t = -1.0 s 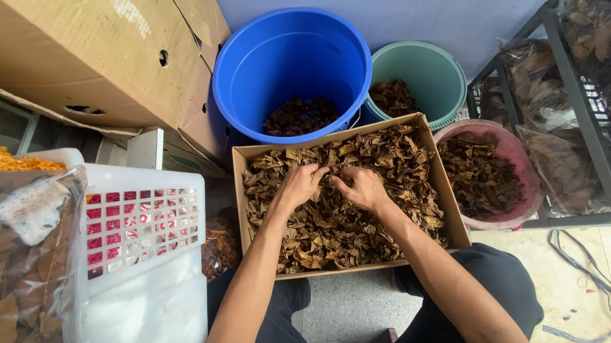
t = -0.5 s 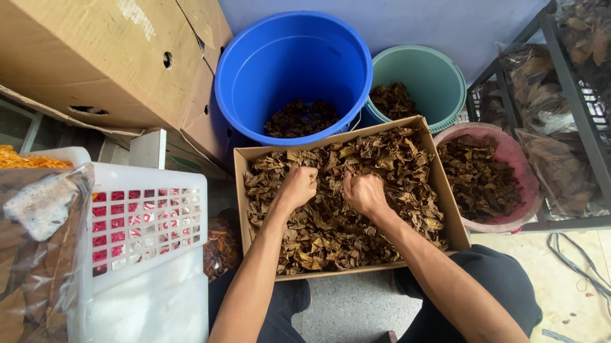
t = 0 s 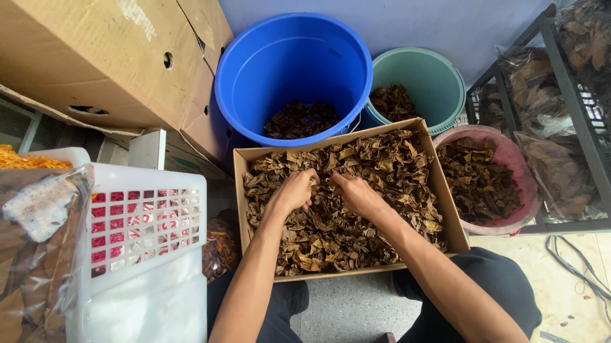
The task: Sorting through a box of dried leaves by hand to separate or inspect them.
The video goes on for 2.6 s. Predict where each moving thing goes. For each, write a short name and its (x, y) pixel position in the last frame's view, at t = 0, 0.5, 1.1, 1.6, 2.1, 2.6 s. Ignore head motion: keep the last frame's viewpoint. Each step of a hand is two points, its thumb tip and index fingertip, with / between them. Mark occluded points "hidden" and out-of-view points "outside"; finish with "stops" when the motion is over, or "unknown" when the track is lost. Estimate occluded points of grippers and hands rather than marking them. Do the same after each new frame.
handful of dried brown leaves: (325, 183) (328, 187) (323, 184) (320, 187) (318, 174) (310, 110)
left hand: (309, 187)/(316, 183) (322, 169)/(316, 193) (306, 194)/(317, 182) (316, 181)/(309, 192) (306, 172)/(309, 168) (306, 120)/(302, 87)
right hand: (338, 190)/(333, 182) (334, 191)/(352, 210) (352, 200)/(334, 185) (329, 190)/(343, 206) (329, 183)/(335, 189) (311, 122)/(308, 87)

